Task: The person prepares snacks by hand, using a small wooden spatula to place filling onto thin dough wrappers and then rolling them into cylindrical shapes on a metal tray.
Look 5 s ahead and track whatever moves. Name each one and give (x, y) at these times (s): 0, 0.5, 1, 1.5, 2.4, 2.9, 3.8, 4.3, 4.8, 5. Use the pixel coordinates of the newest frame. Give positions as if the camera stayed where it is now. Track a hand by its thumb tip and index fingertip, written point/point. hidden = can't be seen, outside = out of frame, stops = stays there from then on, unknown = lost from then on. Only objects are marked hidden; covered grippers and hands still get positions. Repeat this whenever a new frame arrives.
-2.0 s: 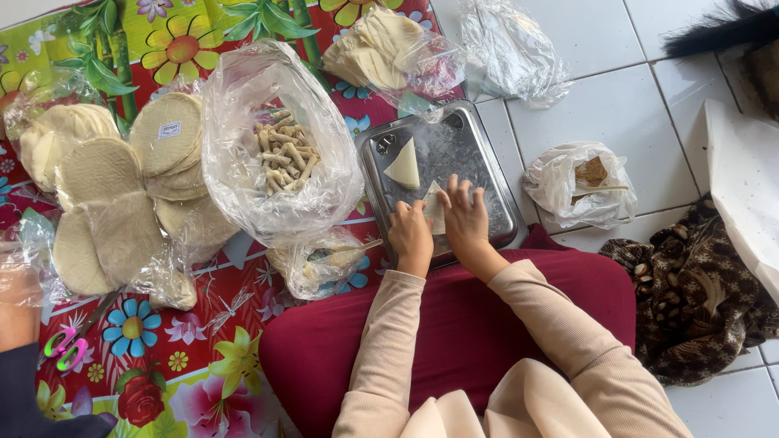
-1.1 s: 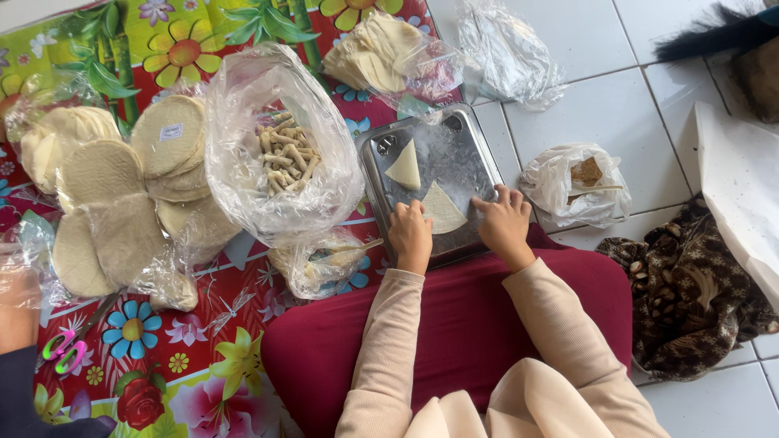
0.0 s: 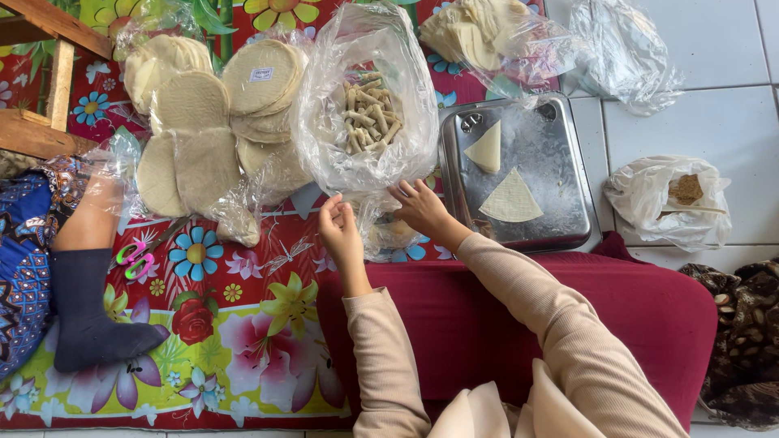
triangular dough wrapper: (486, 150) (486, 150) (486, 150) (487, 156) (506, 156) (496, 160) stops
left hand: (346, 206)/(339, 198) (369, 206)/(365, 197) (489, 215)/(491, 202) (475, 163)/(466, 159) (495, 168)/(496, 143) (493, 178)/(478, 156) (450, 165)/(437, 149) (283, 233)/(274, 226) (331, 211)/(325, 202) (429, 186)/(431, 173)
right hand: (402, 217)/(397, 216) (480, 209)/(452, 206) (529, 206)/(521, 186) (543, 207)/(523, 184) (531, 170)/(520, 142) (511, 172)/(491, 147) (478, 180)/(462, 168) (398, 217)/(389, 210) (481, 176)/(456, 177) (524, 172)/(498, 139)

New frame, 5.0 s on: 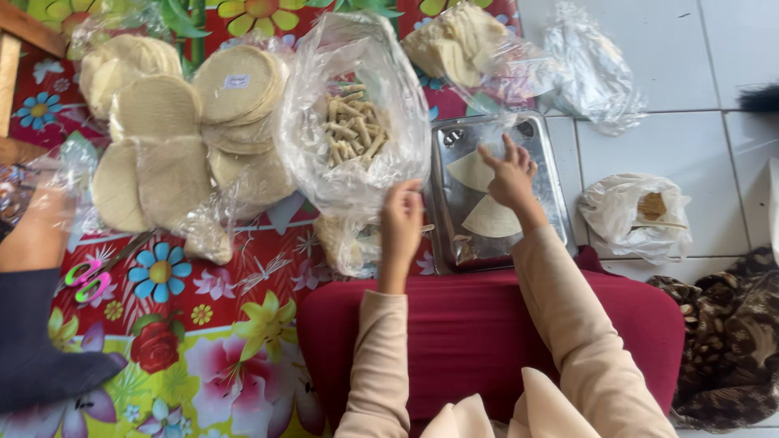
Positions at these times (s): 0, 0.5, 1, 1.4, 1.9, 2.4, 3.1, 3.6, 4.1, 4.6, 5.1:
small wooden spatula: (657, 224) (657, 224) (657, 224) (657, 224) (657, 224) (657, 224) (681, 218) (678, 224) (687, 229) (691, 221) (676, 221)
left hand: (415, 194)/(417, 181) (454, 192)/(455, 167) (453, 195)/(456, 168) (469, 200)/(459, 170) (479, 219)/(469, 187) (478, 224)/(467, 201) (470, 217)/(464, 212) (467, 216)/(461, 206) stops
right hand: (503, 183)/(479, 150) (504, 176)/(482, 150) (506, 174)/(489, 144) (516, 182)/(499, 151) (521, 216)/(507, 181) (602, 218)/(602, 195) (697, 220)/(694, 226) (692, 232)/(686, 229) (708, 237)/(703, 233) (716, 237)/(708, 231) (702, 235)/(694, 230)

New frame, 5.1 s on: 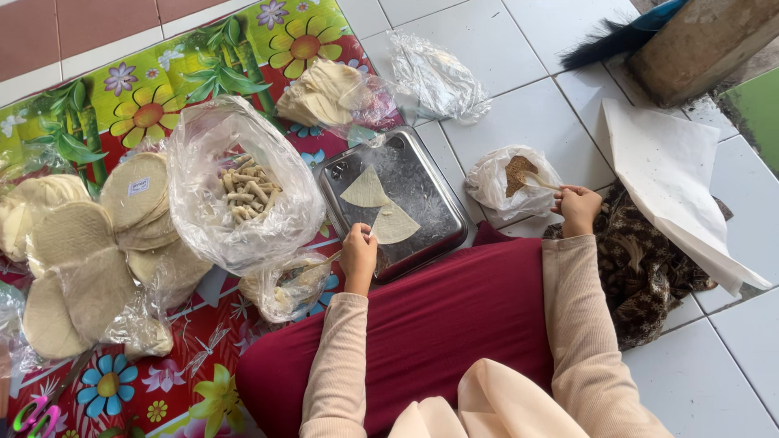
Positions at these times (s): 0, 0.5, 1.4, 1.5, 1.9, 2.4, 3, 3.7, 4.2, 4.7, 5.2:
small wooden spatula: (540, 184) (430, 212) (492, 176) (533, 178) (517, 179) stops
left hand: (373, 237)/(367, 230) (376, 237)/(368, 232) (386, 231)/(385, 221) (389, 231)/(388, 224) (391, 235)/(390, 230) (388, 236)/(387, 231) (381, 238)/(386, 229) (389, 224)/(383, 221) (387, 229)/(390, 226) (386, 225)/(386, 224) (386, 223)/(386, 220)
right hand: (566, 188)/(560, 186) (454, 209)/(449, 207) (512, 182)/(511, 180) (546, 179)/(549, 174) (524, 186)/(526, 169) (402, 230)/(409, 230) (396, 238)/(395, 233) (396, 219)/(399, 217) (399, 228)/(398, 229) (396, 225)/(398, 225) (400, 222)/(395, 221)

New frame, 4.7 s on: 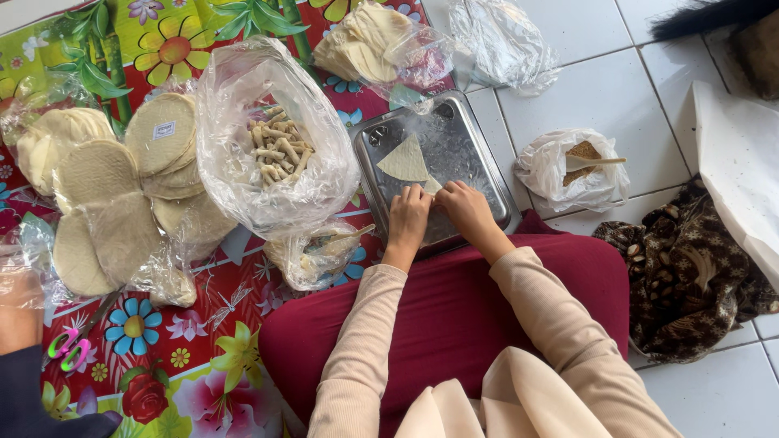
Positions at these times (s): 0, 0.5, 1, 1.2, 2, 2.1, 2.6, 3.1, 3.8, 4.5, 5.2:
triangular dough wrapper: (432, 187) (431, 187) (432, 188) (431, 187) (433, 190) (432, 190) (434, 182) (431, 167) (430, 174) (436, 174) (446, 187)
left hand: (428, 201)/(428, 199) (428, 198)/(428, 195) (427, 197)/(429, 192) (429, 196)/(429, 194) (432, 198)/(430, 186) (431, 197)/(430, 187) (430, 189)/(429, 179) (428, 175)/(424, 168) (419, 180)/(422, 176) (425, 183)/(425, 176) (431, 187)/(440, 185)
right hand: (439, 202)/(441, 201) (444, 199)/(438, 196) (441, 196)/(436, 194) (440, 197)/(438, 194) (437, 192)/(438, 189) (442, 194)/(436, 190) (436, 183)/(438, 179) (431, 174)/(430, 162) (450, 206)/(440, 182) (449, 189)/(450, 167) (450, 194)/(447, 174)

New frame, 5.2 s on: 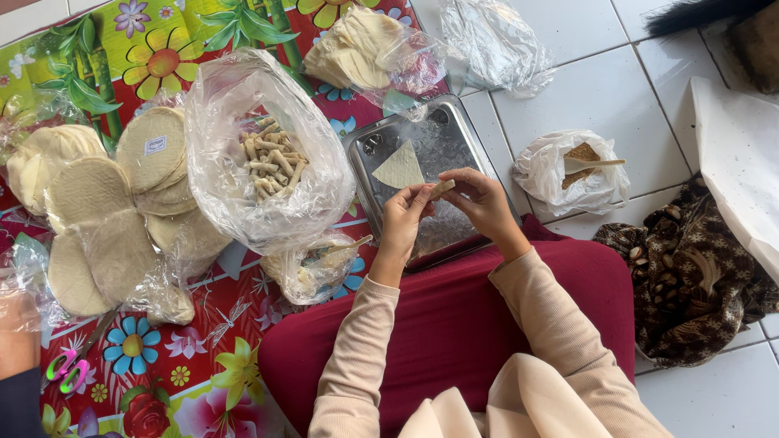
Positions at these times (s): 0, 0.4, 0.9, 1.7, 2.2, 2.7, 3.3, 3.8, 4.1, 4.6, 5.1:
triangular dough wrapper: (441, 189) (441, 183) (415, 168) hidden hidden hidden hidden hidden hidden hidden hidden
triangular dough wrapper: (400, 167) (400, 167) (400, 167) (409, 164) (438, 203) (433, 214) (436, 220) (432, 219) (434, 216) stops
small wooden spatula: (592, 163) (592, 163) (592, 163) (592, 162) (588, 163) (592, 167) (570, 178) (454, 226) (449, 236) (613, 173) (584, 170)
left hand: (426, 189)/(435, 187) (432, 190)/(431, 180) (401, 176)/(407, 171) (398, 170)/(390, 164) (432, 212)/(427, 211) (414, 224)/(404, 228) (419, 234)/(412, 232) (419, 231)/(410, 230) (422, 228)/(413, 228) stops
right hand: (445, 196)/(441, 176) (448, 185)/(455, 172) (470, 196)/(474, 178) (599, 162)/(606, 156) (593, 168)/(599, 156) (606, 169)/(604, 175) (597, 190)/(593, 188) (470, 227)/(467, 222) (463, 247)/(456, 228) (623, 173)/(622, 172) (596, 168)/(595, 167)

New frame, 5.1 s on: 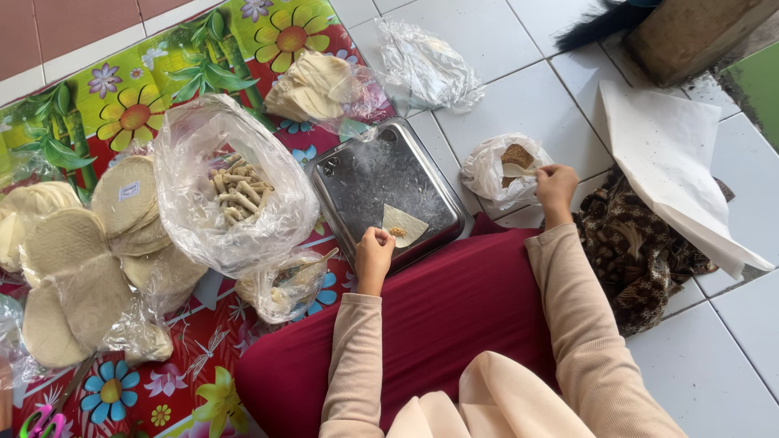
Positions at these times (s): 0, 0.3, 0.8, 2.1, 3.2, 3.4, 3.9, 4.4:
triangular dough wrapper: (402, 226) (401, 225) (401, 226) (399, 225) (387, 222) stops
small wooden spatula: (523, 172) (518, 170) (451, 213) (511, 175) stops
right hand: (535, 169)/(535, 169) (529, 168)/(528, 168) (471, 211)/(470, 210) (522, 174)/(525, 157) (397, 234)/(400, 223) (394, 239)/(393, 228) (398, 234)/(396, 231) (392, 221)/(394, 218)

